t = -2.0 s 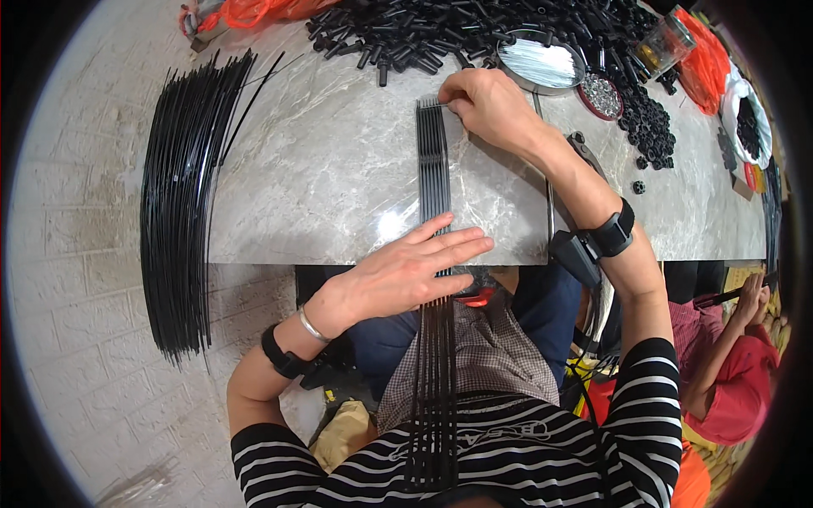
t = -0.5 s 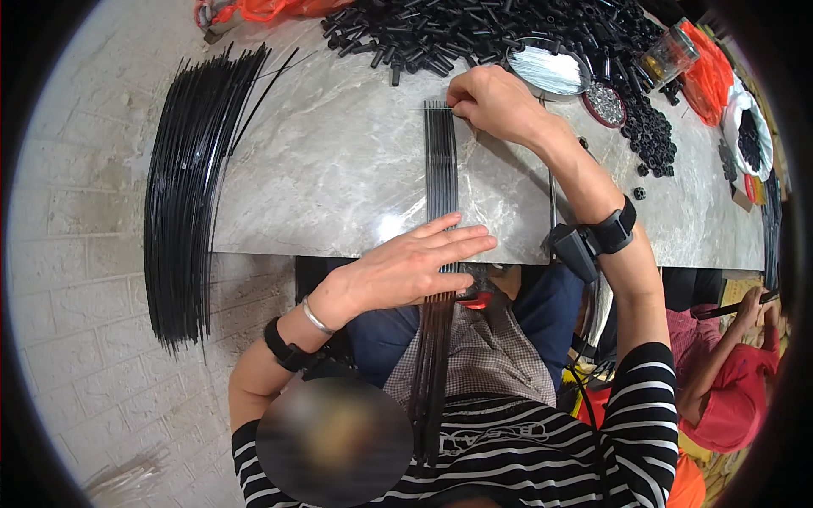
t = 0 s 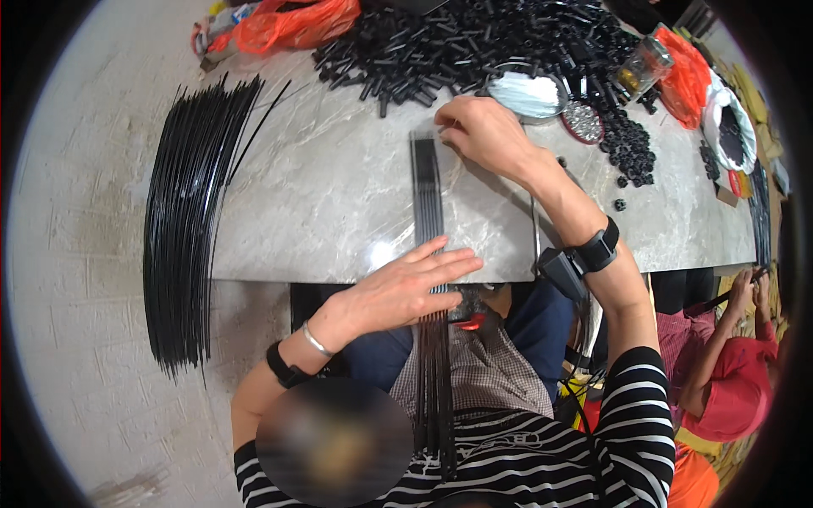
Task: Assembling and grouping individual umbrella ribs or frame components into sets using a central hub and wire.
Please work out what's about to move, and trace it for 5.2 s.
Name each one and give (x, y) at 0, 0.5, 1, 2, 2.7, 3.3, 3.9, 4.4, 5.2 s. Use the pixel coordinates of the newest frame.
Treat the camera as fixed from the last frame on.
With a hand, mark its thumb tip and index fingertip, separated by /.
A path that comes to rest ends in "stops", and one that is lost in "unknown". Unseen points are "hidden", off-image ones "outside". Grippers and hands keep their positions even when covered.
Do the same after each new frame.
thin silver wire: hidden hidden hidden (456, 127) (451, 128) (448, 128) (438, 133) (438, 134) (428, 136)
right hand: (458, 124)/(451, 119) (529, 92)/(532, 91) (535, 86)/(531, 82) (490, 126)/(481, 124) (486, 125)/(475, 123) (482, 124)/(473, 120) (469, 127)/(464, 127) (468, 128)/(461, 123) (465, 123)/(456, 122)

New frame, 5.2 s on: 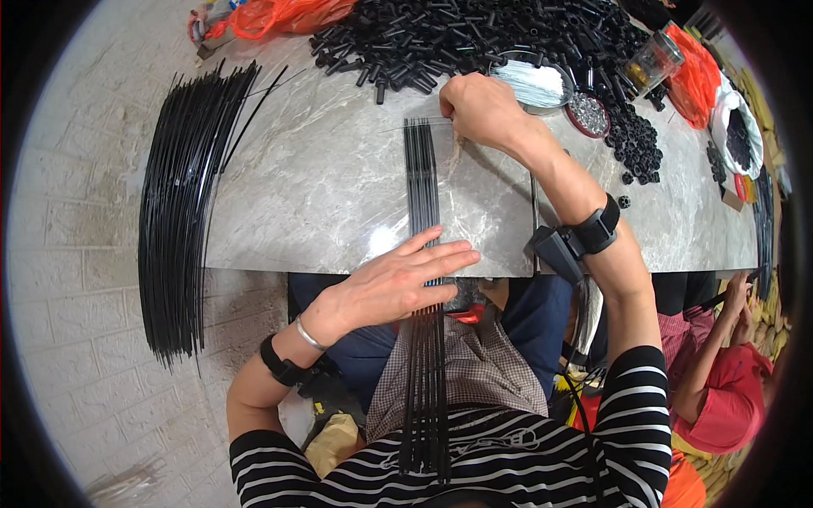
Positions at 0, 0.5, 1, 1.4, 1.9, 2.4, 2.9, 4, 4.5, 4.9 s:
bunch of black umbrella ribs: (424, 257) (424, 256) (422, 256) (423, 256) (423, 255) (424, 256) (428, 251) (433, 237) (445, 248) (445, 250)
left hand: (437, 299)/(446, 294) (440, 300)/(447, 295) (434, 297)/(449, 296) (438, 299)/(450, 293) (437, 298)/(448, 294) (438, 297)/(452, 293) (444, 295)/(471, 281) (444, 280)/(474, 270) (455, 282)/(483, 244) (461, 297)/(469, 252)
right hand: (465, 112)/(455, 110) (463, 111)/(455, 112) (461, 111)/(452, 110) (461, 111)/(452, 109) (457, 112)/(447, 109) (438, 108)/(429, 107) (432, 105)/(425, 97) (500, 135)/(497, 113) (435, 323)/(419, 295) (446, 359)/(427, 338)

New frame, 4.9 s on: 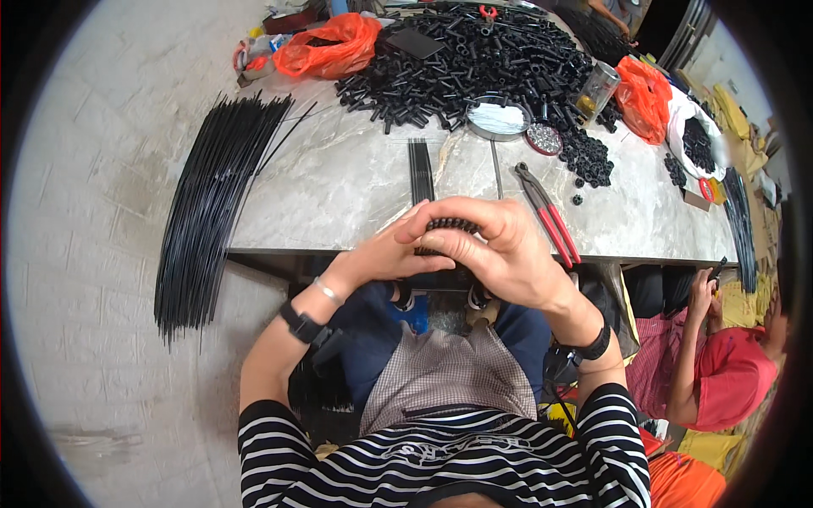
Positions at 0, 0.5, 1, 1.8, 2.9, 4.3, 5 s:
thin silver wire: (417, 144) (420, 131) (424, 124) (418, 140) (418, 152) (407, 143) hidden
thin silver wire: hidden hidden hidden (505, 138) (482, 229) (388, 258) hidden
left hand: (445, 270)/(450, 237) (445, 265)/(457, 246) (453, 276)/(470, 254) (448, 235)/(463, 234) (451, 239)/(466, 224) (441, 262)/(455, 227) (424, 271)/(438, 266)
right hand: (429, 239)/(417, 229) (444, 271)/(416, 220) (490, 118)/(491, 116) (521, 149)/(517, 141) (518, 241)/(503, 225) (449, 265)/(415, 244) (451, 279)/(458, 231)

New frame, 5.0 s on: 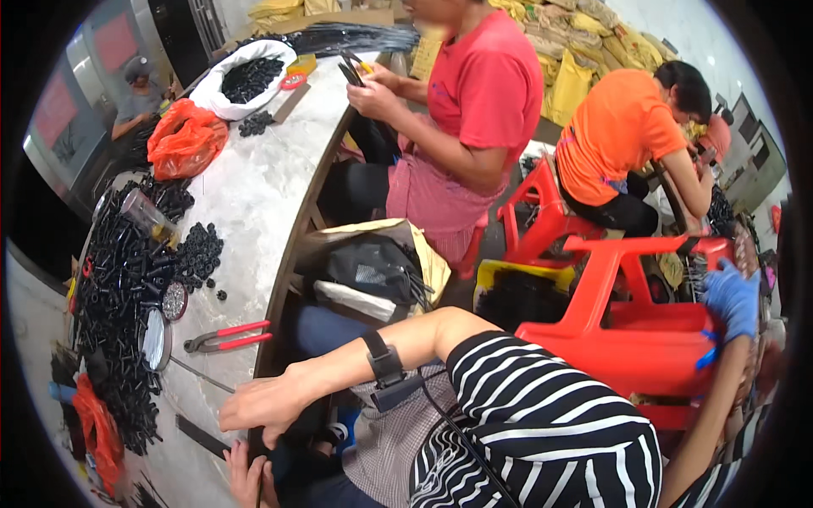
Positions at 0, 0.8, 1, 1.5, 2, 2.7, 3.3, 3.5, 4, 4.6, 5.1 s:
bunch of black umbrella ribs: (222, 448) (294, 459) (326, 418) (351, 383) (261, 449) (195, 471) (272, 430) (272, 425) (262, 446) (268, 416) (299, 448)
thin silver wire: hidden (192, 452) (205, 442) (240, 422) hidden hidden hidden hidden hidden hidden hidden
thin silver wire: hidden (401, 468) (477, 371) (549, 293) hidden hidden hidden hidden hidden (250, 422) (251, 447)
left hand: (267, 465)/(261, 456) (288, 462)/(265, 454) (276, 487)/(274, 470) (244, 431)/(263, 385) (213, 484)/(202, 463) (198, 471)/(191, 480) (258, 435)/(230, 417) (248, 422)/(259, 404) (228, 440)/(243, 430) (254, 405)/(271, 397) (248, 428)/(268, 420)
right hand: (276, 445)/(232, 432) (277, 464)/(230, 457) (291, 449)/(250, 448) (333, 426)/(300, 430) (345, 418)/(320, 411) (262, 437)/(250, 439) (321, 449)/(320, 455) (319, 446)/(318, 452) (370, 296)/(369, 292) (203, 405)/(164, 380) (257, 464)/(243, 468)

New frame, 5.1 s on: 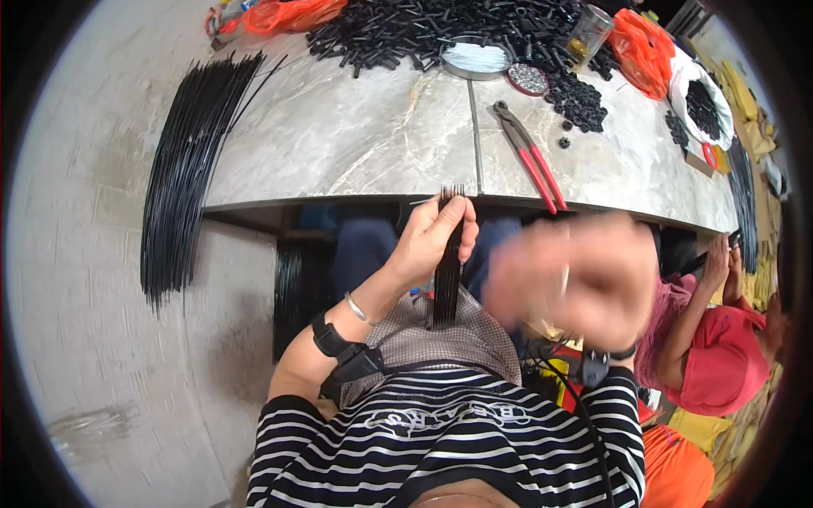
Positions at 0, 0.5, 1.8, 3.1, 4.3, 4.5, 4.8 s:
bunch of black umbrella ribs: (448, 260) (442, 333) (459, 323) (449, 320) (458, 314) (455, 317) (452, 322)
thin silver wire: hidden (437, 231) (473, 213) (459, 209) (478, 207) (484, 195) (476, 203)
thin silver wire: (429, 201) (438, 241) (473, 223) (459, 217) (479, 219) (484, 205) (476, 213)
black plastic hub: hidden hidden hidden hidden (355, 91) (383, 161) (405, 217)
left hand: (460, 199)/(471, 220) (454, 242)/(462, 262) (486, 231)/(489, 248) (447, 244)/(453, 238) (361, 99)/(357, 96) (386, 167)/(386, 155) (411, 225)/(415, 207)
right hand: (534, 282)/(510, 255) (454, 341)/(434, 326) (455, 277)/(447, 281) (443, 272)/(437, 277) (458, 269)/(451, 277) (461, 258)/(454, 264) (456, 267)/(448, 270)

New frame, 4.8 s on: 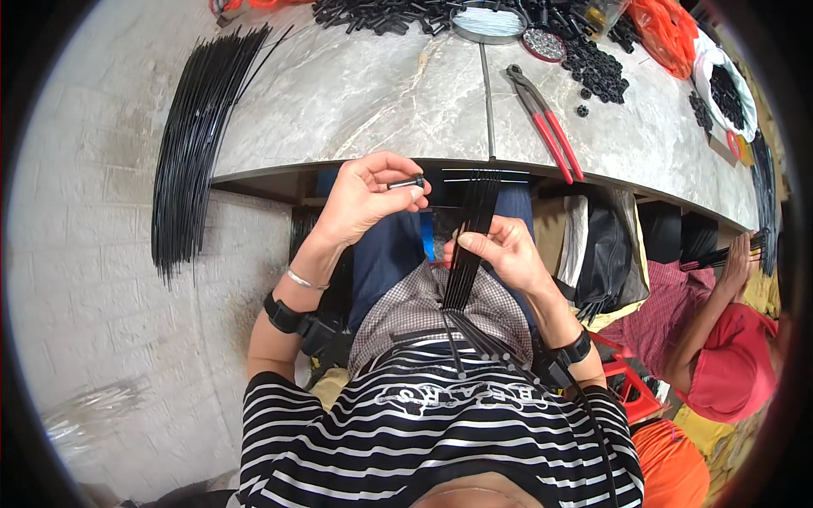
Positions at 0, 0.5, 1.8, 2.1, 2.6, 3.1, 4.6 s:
thin silver wire: (485, 170) (476, 166) (472, 167) (470, 168) (468, 168) (461, 172) (453, 174)
thin silver wire: (485, 180) (476, 176) (472, 176) (470, 177) (468, 178) (464, 181) (454, 183)
black plastic hub: (409, 183) (438, 165) (446, 162) (447, 162) (443, 164) (442, 168) (436, 169)
left hand: (416, 191)/(420, 174) (436, 178)/(447, 163) (434, 173)/(453, 164) (436, 174)/(453, 163) (433, 176)/(448, 165) (432, 178)/(447, 170) (433, 189)/(448, 171)
right hand: (463, 236)/(455, 240) (457, 233)/(450, 239) (454, 233)/(447, 239) (453, 236)/(446, 241) (451, 236)/(444, 241) (447, 240)/(442, 244) (442, 245)/(436, 249)

